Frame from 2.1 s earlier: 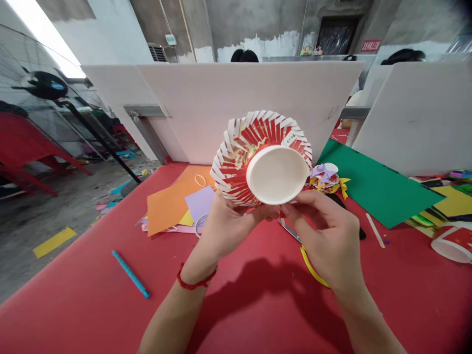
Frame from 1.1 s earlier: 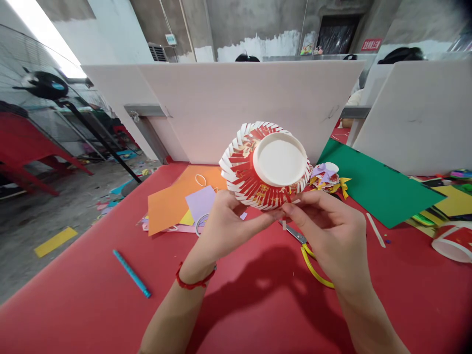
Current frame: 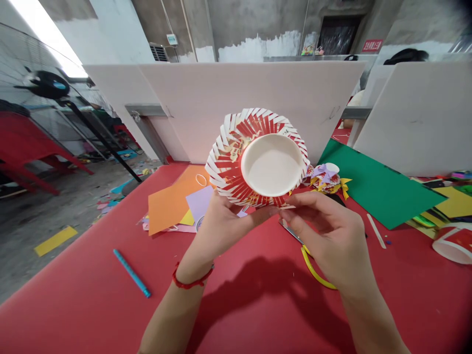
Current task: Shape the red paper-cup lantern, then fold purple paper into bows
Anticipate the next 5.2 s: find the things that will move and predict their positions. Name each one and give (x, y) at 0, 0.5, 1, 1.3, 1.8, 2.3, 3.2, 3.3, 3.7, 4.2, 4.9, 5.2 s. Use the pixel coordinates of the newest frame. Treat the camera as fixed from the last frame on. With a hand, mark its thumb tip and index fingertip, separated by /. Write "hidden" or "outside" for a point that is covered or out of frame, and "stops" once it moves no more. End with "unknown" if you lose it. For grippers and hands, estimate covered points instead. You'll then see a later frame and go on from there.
red and white woven paper-cup lantern: (260, 159) (265, 164) (264, 168) (263, 172) (258, 168) (263, 172) (262, 168) (263, 168) (254, 171) (261, 175) (255, 171) (262, 171)
left hand: (293, 210)/(278, 196) (285, 206)/(276, 203) (287, 209)/(271, 200) (291, 206)/(268, 180) (283, 204)/(266, 185) (276, 196)/(271, 194) (281, 208)/(267, 177) (282, 208)/(264, 171) (278, 206)/(262, 175) (280, 204)/(271, 179) (281, 206)/(269, 180) (280, 203)/(277, 201)
right hand: (283, 211)/(282, 208) (279, 210)/(283, 209) (278, 211)/(279, 218) (278, 214)/(276, 220) (291, 207)/(287, 213) (276, 209)/(270, 219) (282, 205)/(293, 207) (281, 205)/(292, 207) (289, 208)/(290, 207) (282, 209)/(270, 218) (281, 210)/(279, 218) (279, 211)/(276, 220)

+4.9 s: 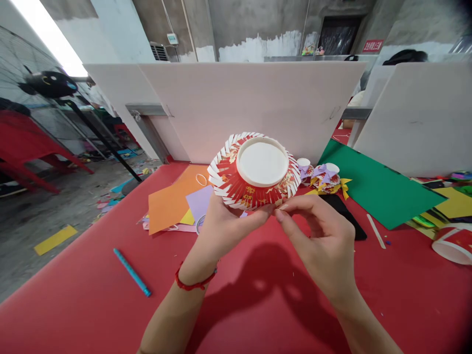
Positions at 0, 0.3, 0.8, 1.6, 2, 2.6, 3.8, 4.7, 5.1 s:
red and white woven paper-cup lantern: (256, 171) (263, 170) (265, 166) (266, 168) (264, 170) (263, 164) (256, 171) (260, 167) (259, 172)
left hand: (282, 205)/(270, 180) (280, 203)/(277, 201) (282, 205)/(277, 202) (280, 205)/(278, 196) (277, 204)/(279, 205) (283, 206)/(278, 205) (282, 197)/(275, 182) (283, 208)/(261, 175) (287, 204)/(269, 169)
right hand: (281, 210)/(280, 217) (279, 210)/(276, 220) (286, 207)/(287, 213) (284, 209)/(284, 211) (283, 211)/(283, 210) (291, 208)/(295, 202) (286, 209)/(286, 210) (288, 207)/(285, 210) (288, 210)/(286, 214)

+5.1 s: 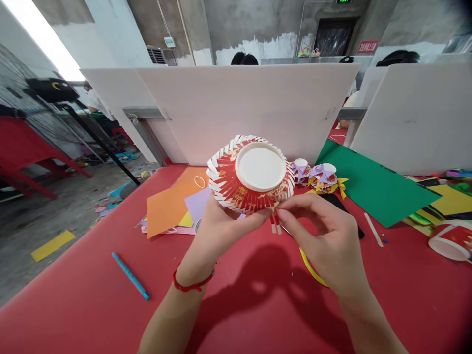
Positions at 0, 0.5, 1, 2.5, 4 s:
red and white woven paper-cup lantern: (253, 174) (252, 171) (257, 167) (242, 169) (258, 169)
left hand: (280, 205)/(263, 170) (279, 210)/(259, 186) (283, 211)/(267, 193) (267, 186)/(253, 164) (279, 205)/(252, 167)
right hand: (281, 210)/(279, 214) (282, 206)/(279, 207) (282, 203)/(281, 205) (277, 209)/(263, 217) (283, 209)/(285, 208)

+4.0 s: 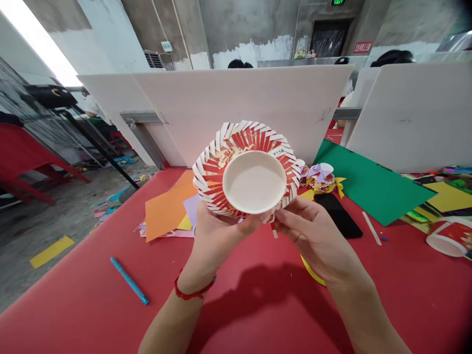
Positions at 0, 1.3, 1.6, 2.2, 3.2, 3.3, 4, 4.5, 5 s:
red and white woven paper-cup lantern: (249, 172) (264, 167) (264, 170) (250, 167) (244, 169) (243, 168) (248, 174) (245, 178) (253, 175)
left hand: (270, 206)/(244, 169) (270, 214)/(261, 205) (278, 216)/(267, 202) (268, 196)/(264, 195) (271, 197)/(264, 195) (269, 197)/(266, 194) (277, 209)/(264, 217) (275, 206)/(255, 207) (292, 205)/(277, 205)
right hand: (272, 210)/(275, 209) (269, 202)/(275, 195) (263, 209)/(274, 194) (264, 213)/(295, 180) (263, 215)/(263, 218) (264, 212)/(265, 220) (277, 208)/(281, 217) (282, 206)/(283, 215) (285, 208)/(294, 216)

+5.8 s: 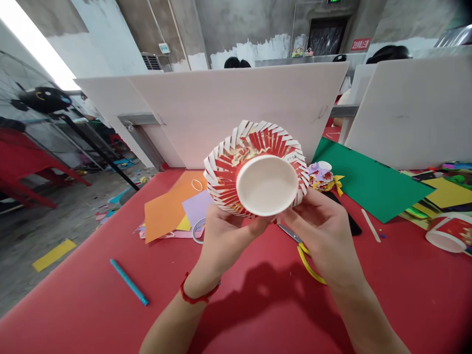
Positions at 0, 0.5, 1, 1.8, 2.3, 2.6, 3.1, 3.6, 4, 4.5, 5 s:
red and white woven paper-cup lantern: (259, 171) (257, 175) (257, 173) (239, 175) (236, 177) (245, 176) (243, 169) (225, 179) (224, 179) (221, 171) (221, 168)
left hand: (277, 211)/(270, 203) (275, 215)/(266, 198) (273, 208)/(266, 198) (268, 203)/(260, 207) (262, 204)/(249, 222) (269, 201)/(260, 198) (266, 189)/(259, 188) (249, 184)/(237, 193) (244, 191)/(226, 192) (252, 184)/(238, 187) (255, 181)/(244, 184)
right hand: (266, 211)/(278, 201) (262, 220)/(269, 209) (263, 216)/(273, 197) (267, 199)/(277, 217) (262, 208)/(272, 219) (263, 206)/(270, 214) (267, 192)/(274, 195) (258, 183)/(252, 183) (263, 187)/(257, 189) (252, 181)/(256, 189) (251, 179)/(258, 187)

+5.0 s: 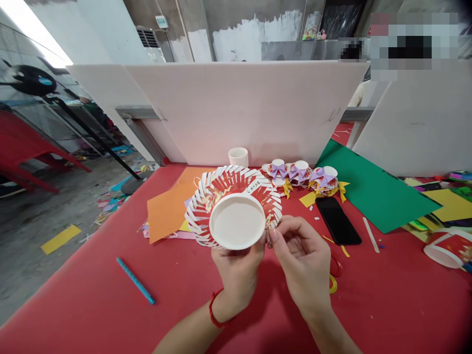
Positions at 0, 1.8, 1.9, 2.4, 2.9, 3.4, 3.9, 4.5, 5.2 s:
red and white woven paper-cup lantern: (234, 209) (259, 210) (261, 221) (272, 222) (278, 226) (282, 225) (279, 227) (279, 226) (277, 233)
left hand: (269, 226)/(257, 225) (244, 203)/(242, 197) (212, 184)/(220, 181) (288, 219)/(288, 222) (291, 220)/(292, 228) (297, 215)/(289, 226) (294, 217)/(285, 227) (294, 217)/(288, 228) (295, 217)/(277, 226)
right hand: (266, 228)/(274, 239) (293, 227)/(298, 232) (293, 229)/(297, 235) (295, 220)/(297, 221) (302, 215)/(307, 219) (308, 210)/(307, 208) (301, 209)/(302, 209) (300, 213)/(309, 214) (300, 215)/(301, 218)

